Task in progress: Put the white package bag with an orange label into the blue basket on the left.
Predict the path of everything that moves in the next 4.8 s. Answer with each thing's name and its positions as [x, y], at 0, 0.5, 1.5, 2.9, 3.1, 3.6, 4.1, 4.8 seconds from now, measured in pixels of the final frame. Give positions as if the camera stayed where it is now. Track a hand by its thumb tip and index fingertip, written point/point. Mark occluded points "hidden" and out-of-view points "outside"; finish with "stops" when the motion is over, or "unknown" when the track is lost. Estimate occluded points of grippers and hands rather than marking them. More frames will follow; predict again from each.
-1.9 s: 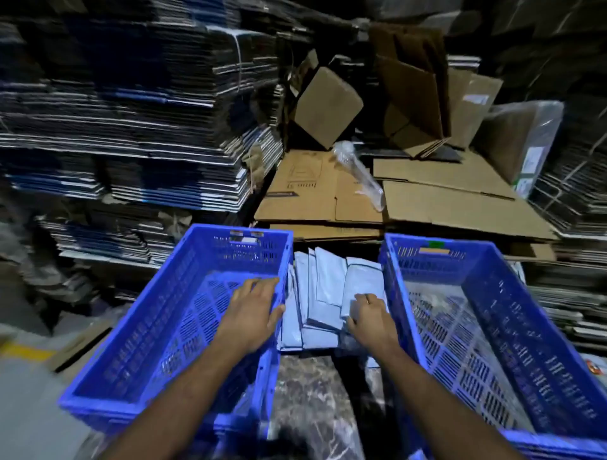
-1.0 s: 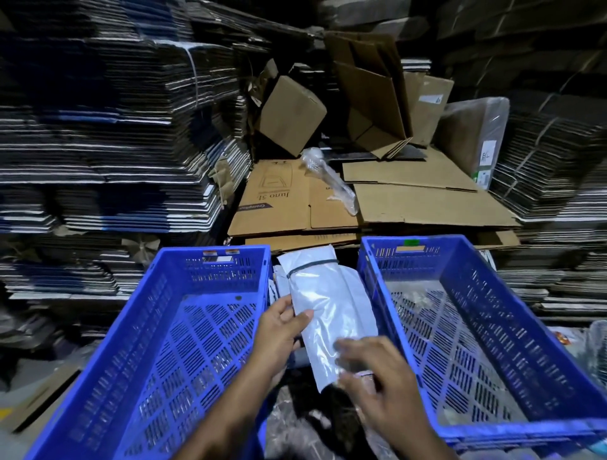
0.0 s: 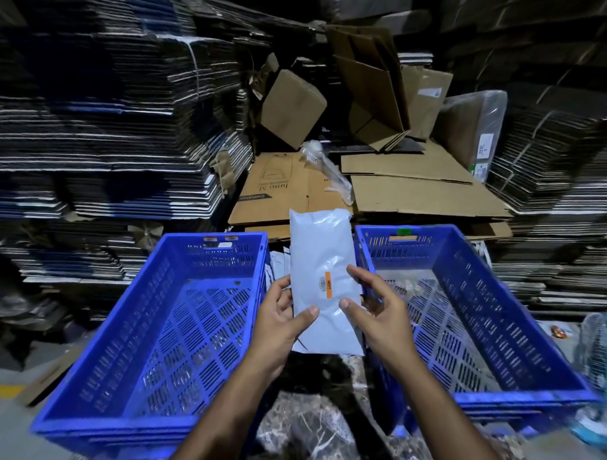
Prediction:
white package bag with orange label: [324, 282] [231, 283] [162, 356] [183, 384] [183, 384] [183, 384] [183, 384] hidden
white package bag with orange label: [306, 272] [306, 272] [306, 272] [305, 278] [297, 283] [317, 297] [257, 296] [179, 396]
left hand: [319, 309]/[301, 279] [232, 300]/[230, 276] [177, 394]/[198, 342] [260, 322]/[271, 314] [282, 310]/[281, 303] [305, 301]/[292, 281] [236, 289]/[235, 279] [194, 358]/[203, 356]
right hand: [343, 302]/[349, 270] [292, 309]/[291, 290] [227, 337]/[236, 305] [329, 302]/[321, 294] [319, 309]/[320, 305] [338, 308]/[337, 282] [317, 314]/[326, 288] [305, 321]/[304, 313]

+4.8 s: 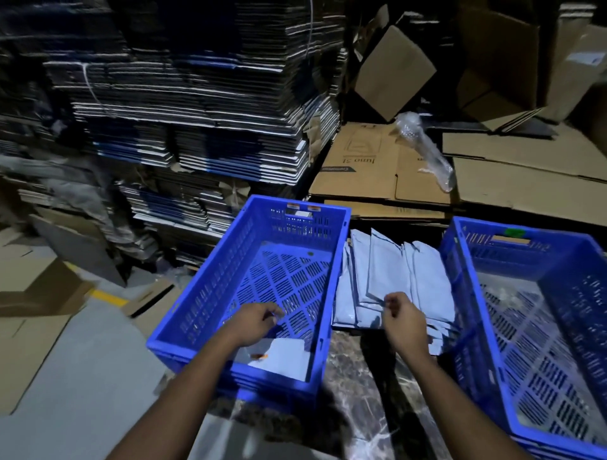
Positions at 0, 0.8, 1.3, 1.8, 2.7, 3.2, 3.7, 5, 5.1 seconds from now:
white package bag with orange label: [388, 268] [396, 259] [420, 302] [444, 301] [333, 283] [267, 342] [277, 357] stops
white package bag with orange label: hidden hidden hidden hidden [379, 276] [379, 276] [373, 268] [415, 289] [423, 312]
left hand: [275, 319]/[282, 318] [331, 305]/[341, 301] [390, 304]/[380, 271] [394, 300]/[402, 258] [299, 271]/[314, 243] [244, 320]/[270, 316] [318, 298]/[328, 291] [400, 300]/[394, 289] [383, 287]/[388, 279]
right hand: [386, 309]/[386, 301] [403, 293]/[405, 295] [441, 366]/[443, 319] [446, 319]/[444, 300] [364, 323]/[367, 284] [319, 343]/[322, 310] [375, 298]/[376, 281] [439, 315]/[435, 300] [448, 318]/[445, 305]

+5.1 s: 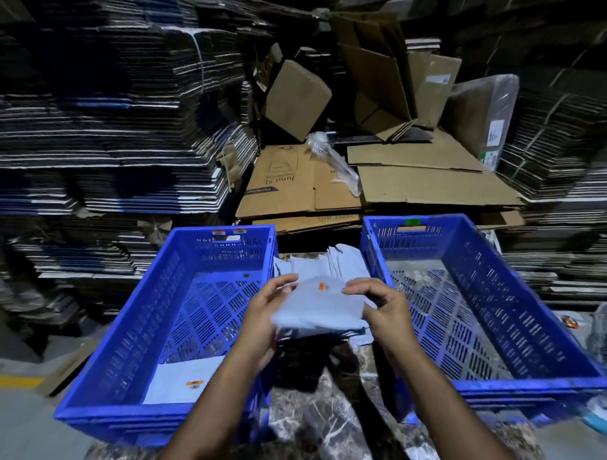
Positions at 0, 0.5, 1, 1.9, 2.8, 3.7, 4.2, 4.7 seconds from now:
white package bag with orange label: [321, 304] [324, 302] [285, 296] [180, 376] [180, 376] [180, 376] [180, 376] hidden
white package bag with orange label: hidden hidden hidden [304, 283] [297, 282] [323, 289] [217, 299] [215, 371]
left hand: [295, 290]/[300, 282] [310, 309]/[305, 279] [269, 304]/[265, 271] [219, 322]/[232, 305] [282, 299]/[276, 258] [299, 295]/[290, 273] [177, 302]/[195, 276] [197, 346]/[219, 335]
right hand: [353, 305]/[345, 293] [343, 309]/[337, 289] [311, 314]/[311, 282] [280, 330]/[280, 315] [323, 273]/[319, 275] [338, 307]/[340, 275] [256, 353]/[252, 323] [257, 352]/[256, 325]

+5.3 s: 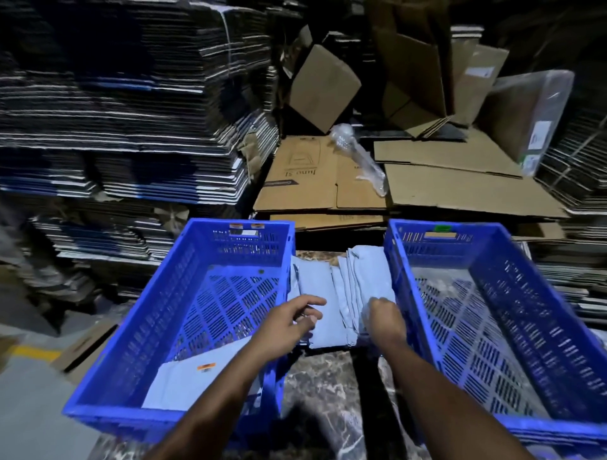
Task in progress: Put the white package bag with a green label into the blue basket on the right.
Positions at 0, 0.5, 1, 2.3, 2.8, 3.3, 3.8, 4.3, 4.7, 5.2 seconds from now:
white package bag with green label: [373, 277] [346, 311] [362, 300] [497, 394] stops
white package bag with green label: hidden [371, 282] [371, 282] [371, 282] [371, 278] [369, 284] [374, 276] [340, 298] [362, 316] [491, 304]
left hand: [313, 315]/[324, 303] [328, 309]/[322, 295] [341, 313]/[333, 279] [402, 339]/[396, 304] [342, 319]/[338, 289] [308, 325]/[308, 299] [317, 327]/[317, 301] [333, 311]/[324, 274] [354, 325]/[343, 281] [440, 360]/[427, 315]
right hand: [371, 319]/[374, 316] [364, 333]/[352, 309] [367, 331]/[377, 286] [516, 363]/[484, 367] [377, 295]/[367, 288] [371, 313]/[376, 310] [386, 298]/[389, 281] [379, 337]/[388, 299] [383, 343]/[387, 299] [528, 312]/[498, 299]

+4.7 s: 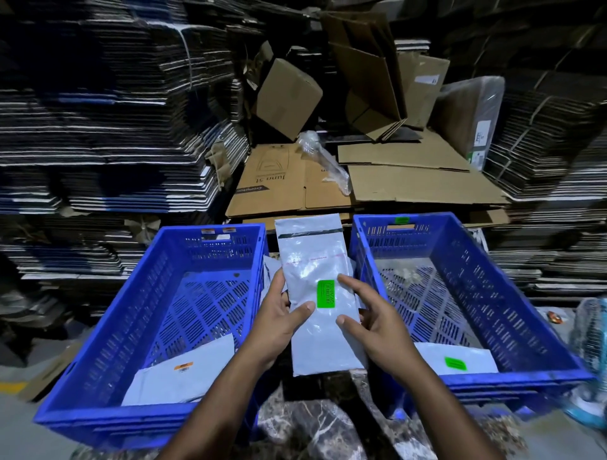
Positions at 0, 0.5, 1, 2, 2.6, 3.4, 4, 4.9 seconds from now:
white package bag with green label: [320, 294] [435, 276] [452, 353] [452, 353] [452, 353] [452, 353] hidden hidden
white package bag with green label: hidden [337, 273] [337, 273] [327, 276] [317, 309] [344, 278] [445, 347] [443, 342]
white package bag with green label: hidden hidden hidden hidden hidden hidden [348, 282] [336, 281]
left hand: [314, 305]/[303, 266] [395, 331]/[384, 294] [400, 343]/[390, 304] [265, 314]/[263, 289] [300, 315]/[299, 298] [302, 302]/[300, 289] [353, 315]/[351, 302] [325, 301]/[322, 308]
right hand: [339, 316]/[340, 276] [466, 281]/[441, 273] [454, 324]/[425, 308] [319, 295]/[314, 280] [345, 261]/[340, 256] [377, 290]/[373, 261] [458, 327]/[438, 312] [363, 334]/[356, 319]

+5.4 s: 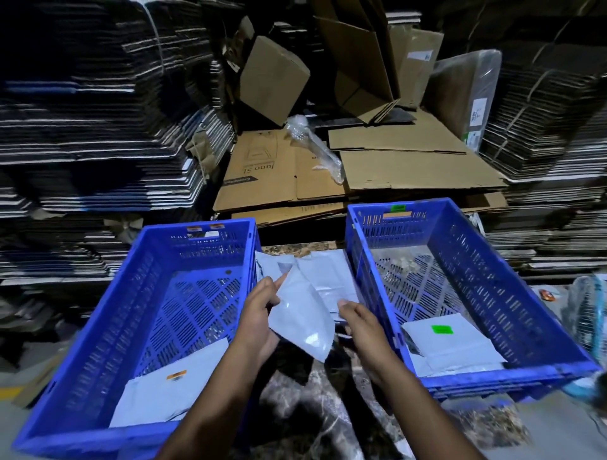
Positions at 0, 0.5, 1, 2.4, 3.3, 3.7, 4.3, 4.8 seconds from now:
white package bag with green label: [303, 311] [320, 319] [297, 342] [458, 335] [469, 353] stops
white package bag with green label: hidden hidden hidden [341, 284] [332, 278] [334, 280] [300, 319] [294, 308]
left hand: [285, 303]/[263, 300] [255, 327]/[253, 330] [284, 314]/[269, 289] [399, 335]/[395, 304] [329, 295]/[311, 297] [317, 288]/[311, 293] [272, 305]/[278, 297] [285, 331]/[269, 281]
right hand: [338, 300]/[335, 305] [312, 313]/[308, 296] [330, 331]/[302, 323] [465, 310]/[447, 317] [389, 333]/[376, 323] [384, 337]/[374, 330] [321, 318]/[308, 290] [318, 335]/[306, 286]

